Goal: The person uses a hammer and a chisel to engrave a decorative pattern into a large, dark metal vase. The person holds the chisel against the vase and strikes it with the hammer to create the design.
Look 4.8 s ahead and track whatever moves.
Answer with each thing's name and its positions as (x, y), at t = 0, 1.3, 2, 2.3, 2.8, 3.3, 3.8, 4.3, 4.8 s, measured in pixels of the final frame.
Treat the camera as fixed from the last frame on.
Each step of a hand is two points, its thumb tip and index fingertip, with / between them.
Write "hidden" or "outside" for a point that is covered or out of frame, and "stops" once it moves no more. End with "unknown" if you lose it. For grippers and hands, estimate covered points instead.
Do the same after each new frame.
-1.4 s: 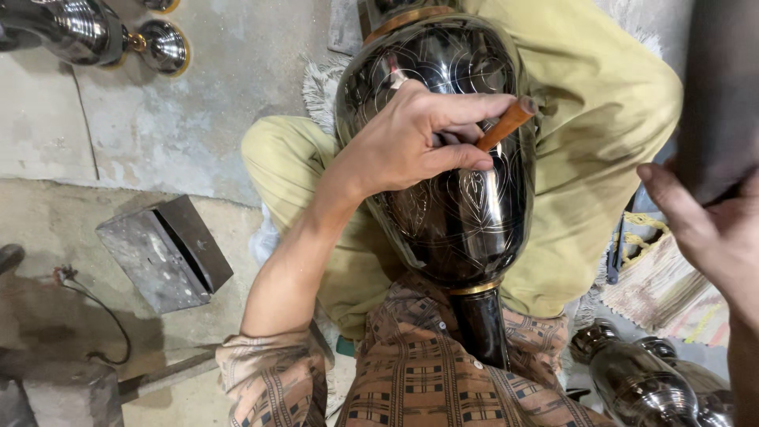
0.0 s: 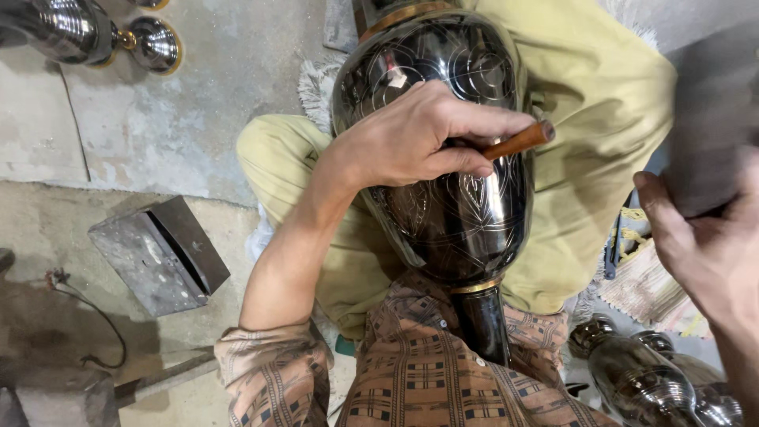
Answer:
orange-handled chisel: (515, 142) (401, 133) (445, 112) (477, 100) (503, 126) (493, 122) (504, 155) (508, 172) (485, 141)
dark wooden mallet bar: (715, 130) (539, 67) (622, 51) (595, 118) (615, 125) (632, 135) (600, 174) (635, 208) (705, 124)
left hand: (489, 179)/(529, 128) (436, 144)/(399, 116) (461, 137)/(449, 83) (477, 145)/(481, 73) (490, 167)/(516, 104) (483, 164)/(506, 104) (480, 182)/(521, 145) (477, 192)/(528, 157) (474, 171)/(500, 127)
right hand: (651, 191)/(678, 180) (611, 70)/(589, 26) (640, 123)/(632, 74) (637, 168)/(645, 129) (634, 176)/(657, 154) (630, 191)/(658, 158) (609, 200)/(644, 190) (612, 229)/(643, 220) (636, 192)/(657, 176)

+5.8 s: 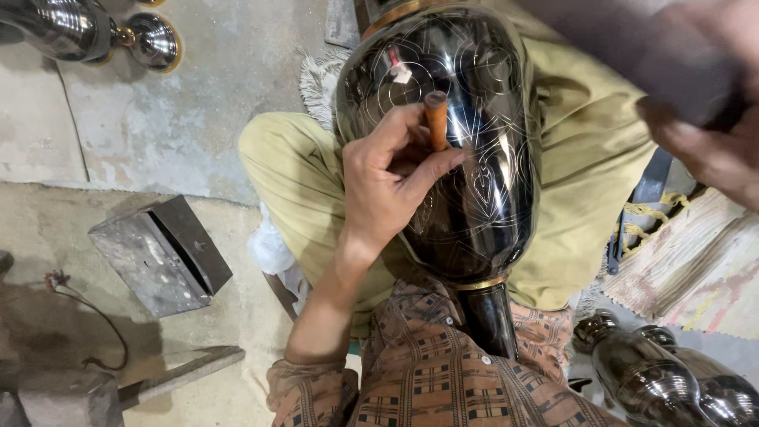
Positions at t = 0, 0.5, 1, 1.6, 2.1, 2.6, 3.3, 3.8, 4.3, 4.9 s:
orange-handled chisel: (438, 125) (443, 131) (446, 140) (450, 145) (457, 120) (491, 129) (516, 172) (511, 183) (439, 128) (450, 136)
dark wooden mallet bar: (634, 53) (563, 87) (587, 72) (577, 117) (630, 72) (683, 79) (715, 149) (597, 182) (570, 120) (557, 91)
left hand: (459, 154)/(443, 118) (460, 159)/(450, 128) (458, 169)/(456, 138) (461, 169)/(460, 129) (472, 157)/(467, 111) (486, 171)/(495, 125) (492, 203)/(529, 171) (491, 202)/(521, 178) (460, 155)/(436, 105) (467, 163)/(453, 111)
right hand: (635, 108)/(650, 41) (643, 120)/(619, 60) (648, 131)/(645, 67) (661, 149)/(635, 89) (650, 150)/(649, 81) (630, 155)/(648, 90) (634, 213)/(684, 187) (614, 222)/(641, 186) (623, 170)/(623, 116) (665, 125)/(613, 70)

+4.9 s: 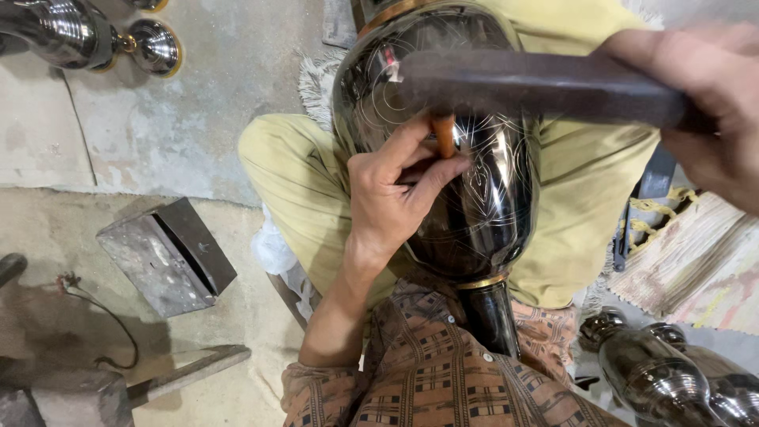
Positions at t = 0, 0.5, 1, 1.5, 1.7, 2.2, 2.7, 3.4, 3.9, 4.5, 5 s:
orange-handled chisel: (445, 135) (458, 139) (479, 145) (502, 159) (509, 170) (511, 162) (516, 187) (482, 146) (430, 144) (436, 134) (452, 137)
dark wooden mallet bar: (551, 87) (548, 96) (591, 133) (672, 198) (713, 160) (630, 185) (607, 212) (617, 130) (547, 81) (559, 72) (567, 83)
left hand: (462, 161)/(447, 110) (467, 168)/(456, 119) (481, 177)/(489, 122) (489, 191)/(514, 148) (490, 197)/(522, 164) (494, 194)/(530, 152) (487, 203)/(540, 168) (475, 178)/(491, 134) (451, 164)/(434, 125) (458, 154)/(438, 109) (465, 164)/(457, 119)
right hand: (662, 119)/(606, 65) (648, 144)/(609, 75) (647, 186)/(642, 135) (643, 218)/(670, 173) (628, 225)/(674, 194) (609, 235)/(651, 197) (621, 232)/(647, 205) (657, 176)/(658, 124) (658, 123)/(598, 57) (650, 87)/(604, 29) (661, 116)/(623, 50)

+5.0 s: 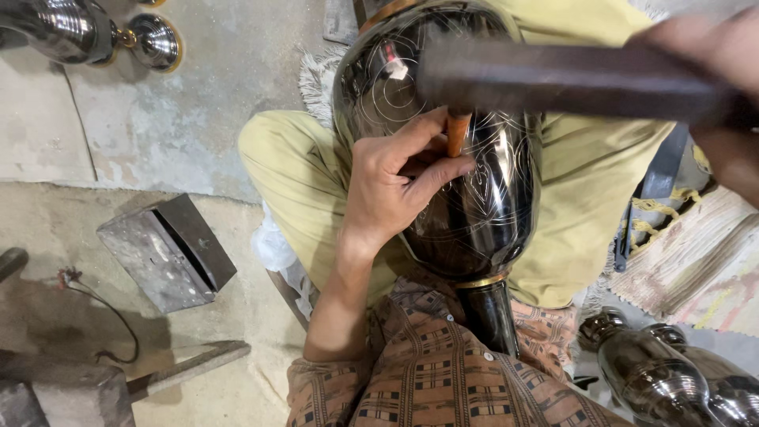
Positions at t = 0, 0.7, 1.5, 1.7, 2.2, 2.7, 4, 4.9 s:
orange-handled chisel: (457, 134) (443, 139) (460, 143) (481, 143) (514, 170) (517, 181) (462, 151) (428, 135)
dark wooden mallet bar: (575, 81) (562, 88) (630, 64) (668, 73) (621, 187) (611, 205) (609, 116) (542, 73)
left hand: (470, 162)/(463, 115) (464, 167)/(446, 116) (475, 170)/(469, 132) (480, 177)/(478, 149) (496, 198)/(522, 167) (495, 202)/(526, 176) (469, 177)/(472, 140) (451, 161)/(433, 129)
right hand: (670, 116)/(634, 48) (662, 114)/(624, 58) (637, 116)/(636, 41) (664, 155)/(680, 71) (644, 236)/(656, 192) (617, 241)/(644, 213) (664, 160)/(650, 106) (643, 82)/(589, 29)

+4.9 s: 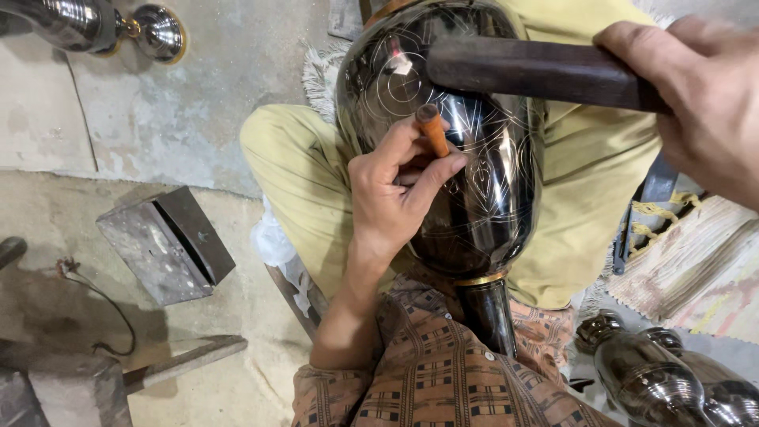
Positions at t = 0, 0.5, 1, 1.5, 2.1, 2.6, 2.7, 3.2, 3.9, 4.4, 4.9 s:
orange-handled chisel: (435, 133) (439, 135) (427, 142) (440, 149) (474, 147) (511, 170) (513, 170) (523, 165) (518, 175) (461, 148) (426, 156)
dark wooden mallet bar: (551, 71) (554, 36) (558, 78) (558, 64) (615, 68) (633, 168) (712, 148) (622, 183) (635, 176) (617, 90) (494, 63)
left hand: (458, 159)/(440, 127) (460, 159)/(443, 123) (462, 157)/(442, 124) (464, 169)/(437, 119) (484, 176)/(479, 135) (495, 198)/(524, 158) (499, 199)/(532, 157) (502, 196)/(542, 164) (497, 202)/(531, 165) (472, 174)/(470, 131) (453, 175)/(433, 142)
right hand: (653, 82)/(600, 27) (637, 104)/(592, 40) (661, 111)/(604, 50) (668, 106)/(625, 50) (649, 145)/(636, 77) (642, 211)/(672, 167) (646, 215)/(676, 185) (623, 218)/(658, 180) (644, 219)/(673, 179) (680, 164)/(646, 104) (614, 90)/(560, 36)

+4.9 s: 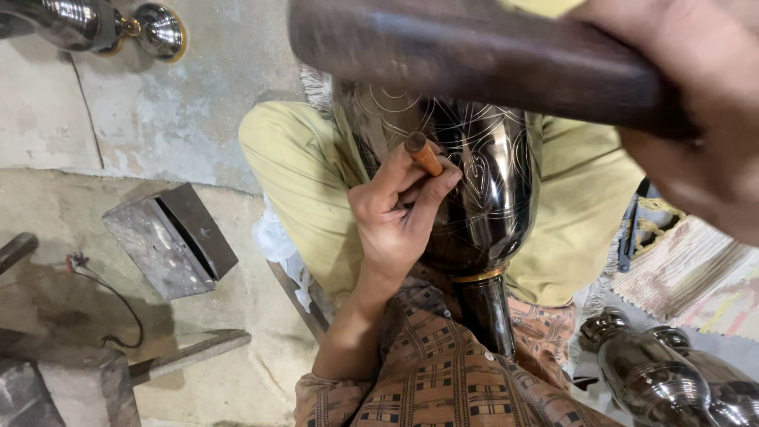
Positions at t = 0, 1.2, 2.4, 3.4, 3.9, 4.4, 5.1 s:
orange-handled chisel: (425, 155) (422, 151) (432, 158) (466, 156) (503, 156) (513, 168) (525, 182)
dark wooden mallet bar: (492, 62) (491, 65) (537, 79) (568, 115) (622, 160) (620, 186) (694, 174)
left hand: (452, 175)/(432, 142) (455, 167)/(435, 151) (461, 174)/(431, 131) (474, 179)/(465, 129) (495, 189)/(504, 145) (497, 198)/(530, 158) (503, 207)/(539, 171)
right hand: (616, 89)/(559, 34) (593, 80)/(543, 36) (645, 85)/(596, 36) (673, 153)/(637, 88) (669, 210)/(669, 176) (625, 225)/(655, 184) (634, 210)/(676, 183)

